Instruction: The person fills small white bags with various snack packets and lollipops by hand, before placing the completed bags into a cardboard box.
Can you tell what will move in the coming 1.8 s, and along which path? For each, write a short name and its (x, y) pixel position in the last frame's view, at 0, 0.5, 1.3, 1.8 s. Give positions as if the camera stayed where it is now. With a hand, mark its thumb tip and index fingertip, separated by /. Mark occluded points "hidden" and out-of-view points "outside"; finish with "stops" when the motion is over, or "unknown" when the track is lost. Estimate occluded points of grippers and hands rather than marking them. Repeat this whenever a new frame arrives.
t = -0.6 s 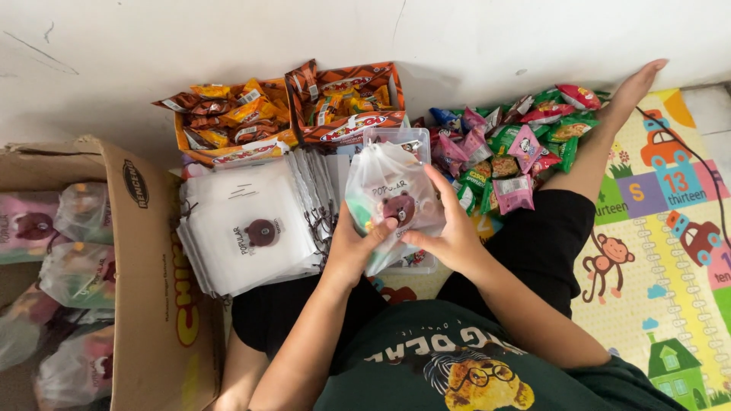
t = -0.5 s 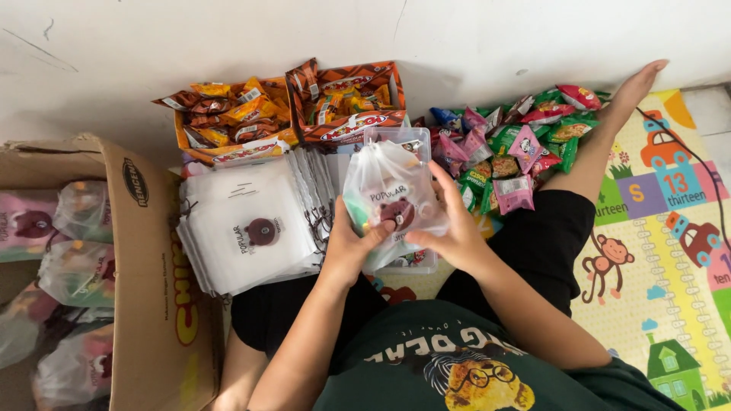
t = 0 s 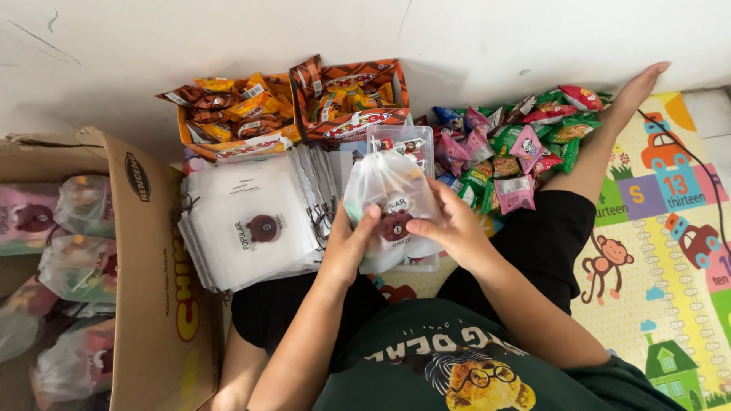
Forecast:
filled white drawstring snack bag with bear print: (391, 212) (365, 196) (371, 196) (364, 235)
left hand: (390, 202)/(363, 187) (366, 197)/(337, 183) (377, 247)/(320, 175) (374, 258)/(326, 195)
right hand: (405, 231)/(417, 181) (422, 213)/(429, 180) (418, 218)/(421, 183) (384, 259)/(380, 202)

